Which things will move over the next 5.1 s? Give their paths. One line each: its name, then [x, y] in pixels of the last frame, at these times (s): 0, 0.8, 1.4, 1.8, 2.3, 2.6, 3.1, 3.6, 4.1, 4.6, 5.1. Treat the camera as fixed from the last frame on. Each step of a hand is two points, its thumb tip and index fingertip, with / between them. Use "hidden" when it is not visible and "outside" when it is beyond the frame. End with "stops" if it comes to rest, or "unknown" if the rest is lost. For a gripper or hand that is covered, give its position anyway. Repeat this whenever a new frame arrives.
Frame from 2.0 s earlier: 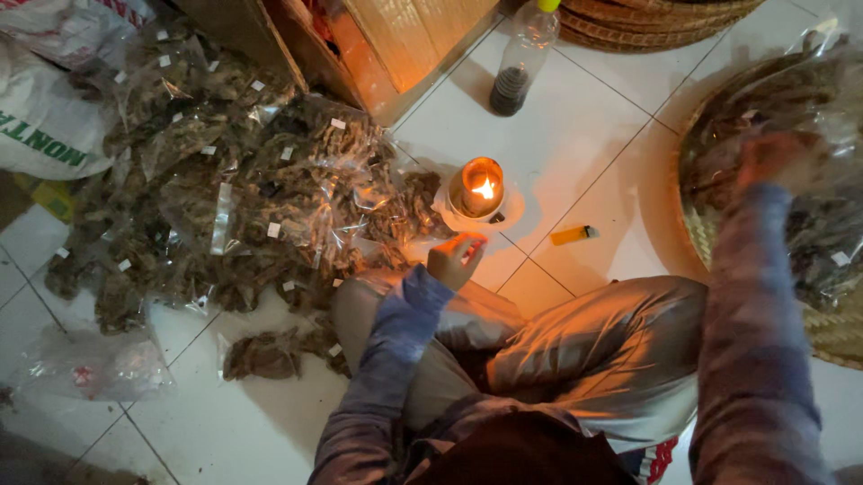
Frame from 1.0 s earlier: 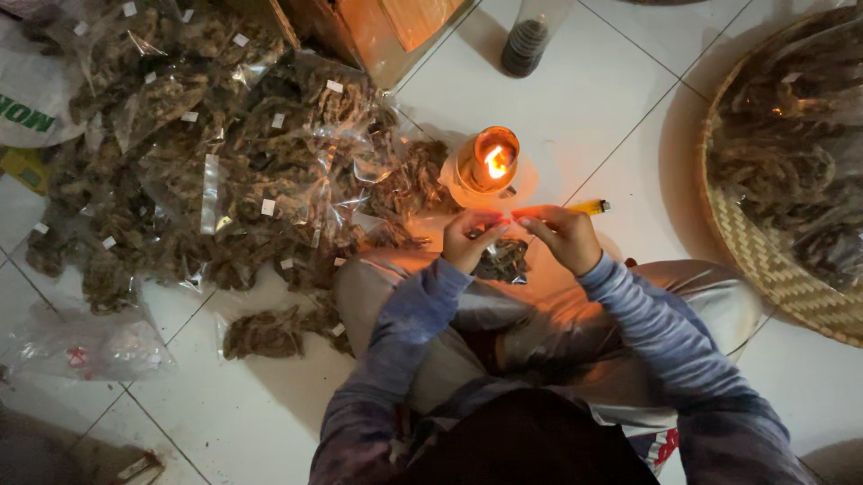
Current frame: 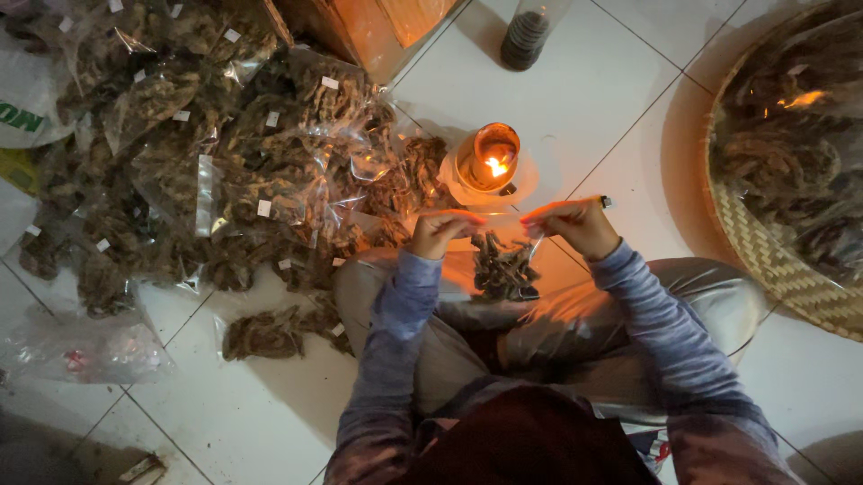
clear plastic bag of dried brown pieces: [503, 264] [506, 262] [507, 269] [506, 269] [506, 269] [506, 265] [510, 242] [512, 234] [512, 234] [510, 232] [506, 225]
left hand: [464, 218]/[476, 220] [496, 222]/[498, 210] [499, 223]/[500, 216] [497, 222]/[498, 212] [496, 224]/[497, 214] [496, 214]/[497, 209] [498, 190]/[497, 185] [498, 186]/[496, 183] [498, 190]/[494, 187] [491, 197]/[489, 193] [489, 199]/[483, 195]
right hand: [543, 217]/[528, 217] [527, 225]/[526, 210] [523, 221]/[519, 217] [517, 224]/[511, 213] [517, 219]/[510, 213] [513, 213]/[510, 211] [516, 189]/[520, 189] [518, 181]/[525, 179] [521, 185]/[525, 183] [518, 186]/[522, 183] [513, 183]/[518, 180]

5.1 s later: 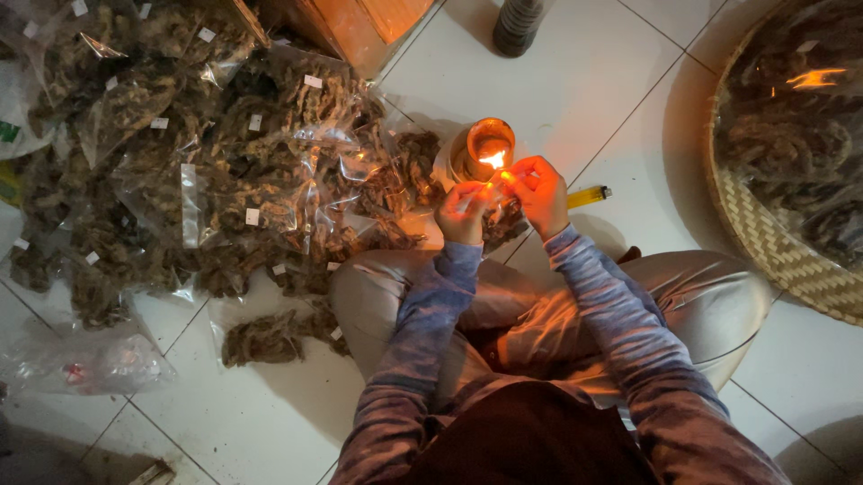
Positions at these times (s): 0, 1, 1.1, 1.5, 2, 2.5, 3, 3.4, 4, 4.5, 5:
clear plastic bag of dried brown pieces: [503, 218] [499, 214] [499, 214] [500, 216] [499, 219] [501, 227] [511, 228] [520, 212] [518, 211] stops
left hand: [485, 192]/[479, 188] [480, 200]/[479, 198] [480, 200]/[479, 200] [479, 203]/[478, 202] [475, 208]/[475, 206] [491, 211]/[492, 209] [483, 195]/[486, 194] [493, 182]/[491, 180] [493, 180]/[490, 179] stops
right hand: [509, 176]/[514, 172] [511, 175]/[512, 175] [510, 174]/[511, 174] [511, 176]/[510, 177] [509, 181]/[510, 178] [520, 204]/[523, 197] [528, 186]/[524, 189] [537, 168]/[534, 172] [538, 169]/[533, 171] [541, 167]/[537, 173] [547, 169]/[544, 174]

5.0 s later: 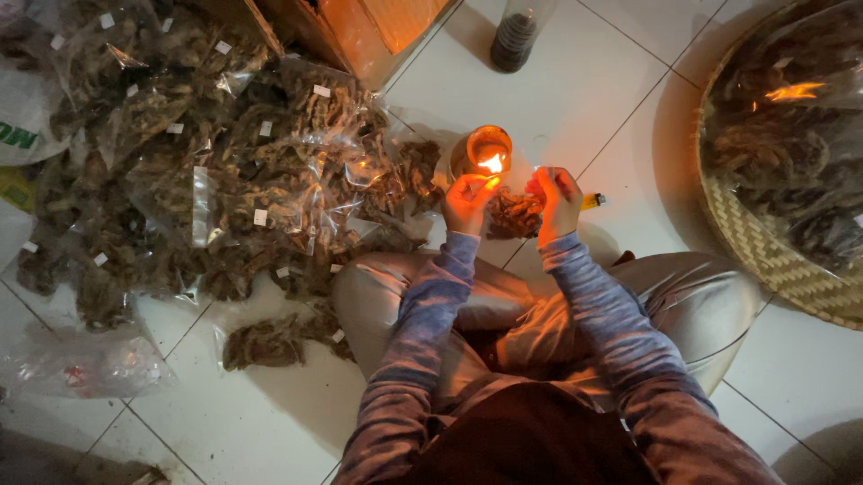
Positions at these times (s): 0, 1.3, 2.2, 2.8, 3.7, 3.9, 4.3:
clear plastic bag of dried brown pieces: [514, 210] [516, 209] [520, 208] [515, 220] [260, 128] [159, 59] [139, 67]
left hand: [494, 182]/[487, 176] [494, 181]/[486, 177] [497, 181]/[492, 175] [506, 208]/[501, 204] [217, 162]/[214, 168] [283, 149]/[260, 139] [417, 194]/[392, 176]
right hand: [545, 172]/[542, 176] [558, 175]/[556, 183] [566, 177]/[562, 184] [547, 194]/[566, 184] [587, 222]/[588, 218] [662, 177]/[655, 187] outside

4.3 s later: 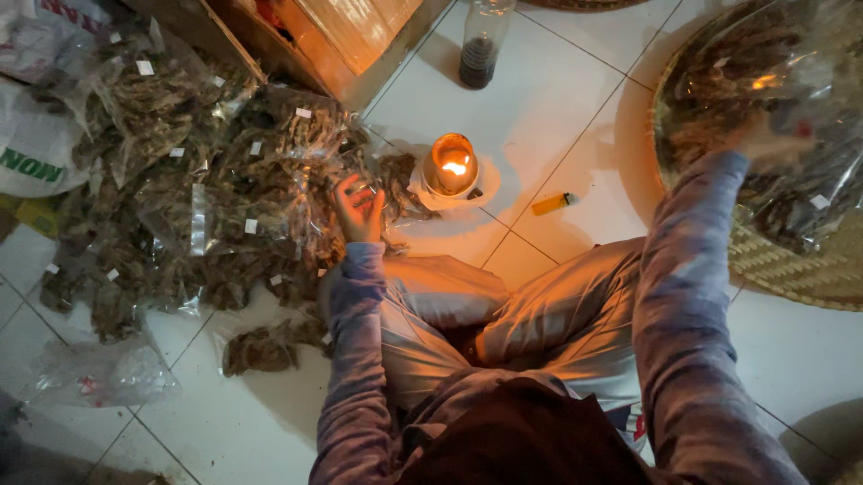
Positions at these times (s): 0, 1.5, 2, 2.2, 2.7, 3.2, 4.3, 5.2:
clear plastic bag of dried brown pieces: [789, 115] [482, 256] [490, 282] [477, 286] [483, 272] [485, 272] [469, 255] [455, 222]
left hand: [381, 193]/[356, 178] [488, 258]/[485, 226] [489, 258]/[494, 248] [481, 243]/[484, 237] [462, 237]/[471, 229] [457, 235]/[459, 222] [463, 215]/[464, 213] [447, 181]/[445, 180]
right hand: [793, 77]/outside [496, 220]/[498, 209] [496, 252]/[498, 250] [496, 252]/[495, 250] [516, 230]/[506, 223] [523, 236]/[515, 236] [478, 213]/[475, 209] [461, 176]/[463, 173]

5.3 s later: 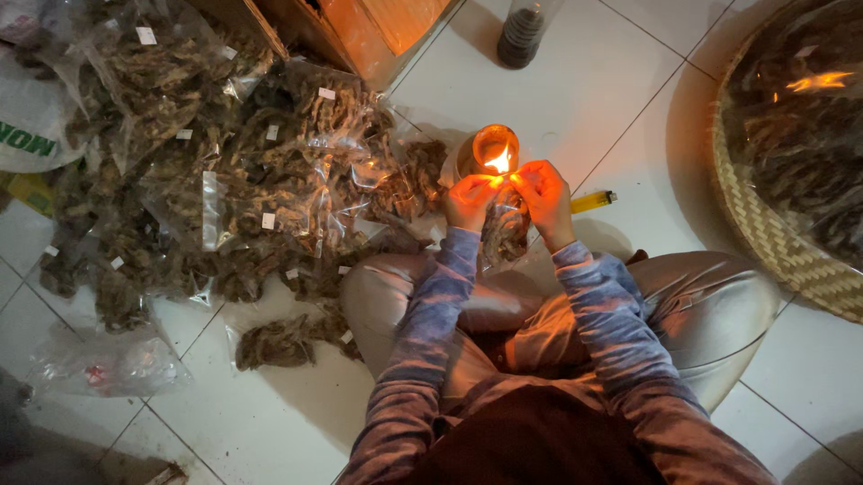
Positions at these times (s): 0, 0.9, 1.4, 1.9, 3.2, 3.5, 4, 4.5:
clear plastic bag of dried brown pieces: [506, 228] [502, 226] [501, 222] [497, 218] [490, 215] [489, 215] [489, 215] [510, 225]
left hand: [498, 181]/[495, 180] [490, 189]/[486, 185] [487, 197]/[483, 190] [486, 197]/[479, 193] [476, 198]/[471, 195] [474, 199]/[469, 196] [474, 200]/[469, 196] [506, 210]/[499, 205]
right hand: [517, 178]/[520, 174] [518, 179]/[521, 177] [516, 180]/[518, 179] [512, 181]/[513, 178] [507, 179]/[502, 178] [505, 178]/[501, 178] [505, 179]/[500, 178] [534, 202]/[535, 179]

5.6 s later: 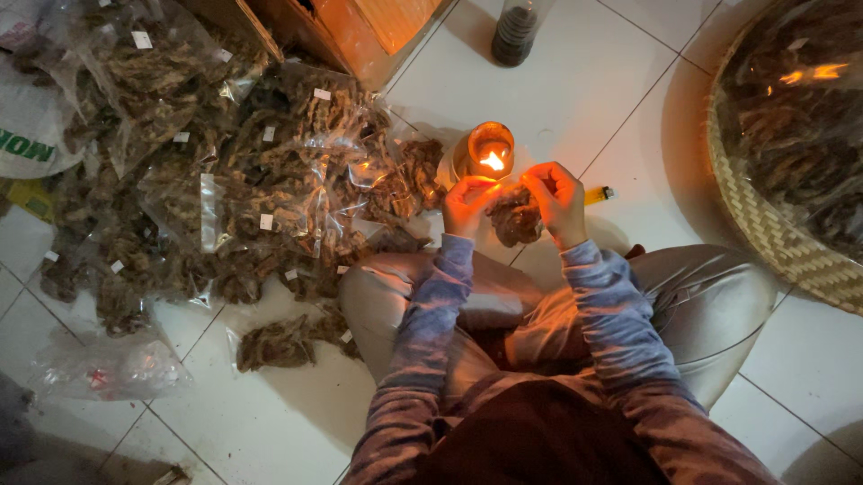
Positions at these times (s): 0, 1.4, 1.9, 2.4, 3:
right hand: [530, 178]/[529, 179] [537, 175]/[538, 175] [544, 174]/[543, 174] [549, 173]/[548, 174] [556, 174]/[556, 176]

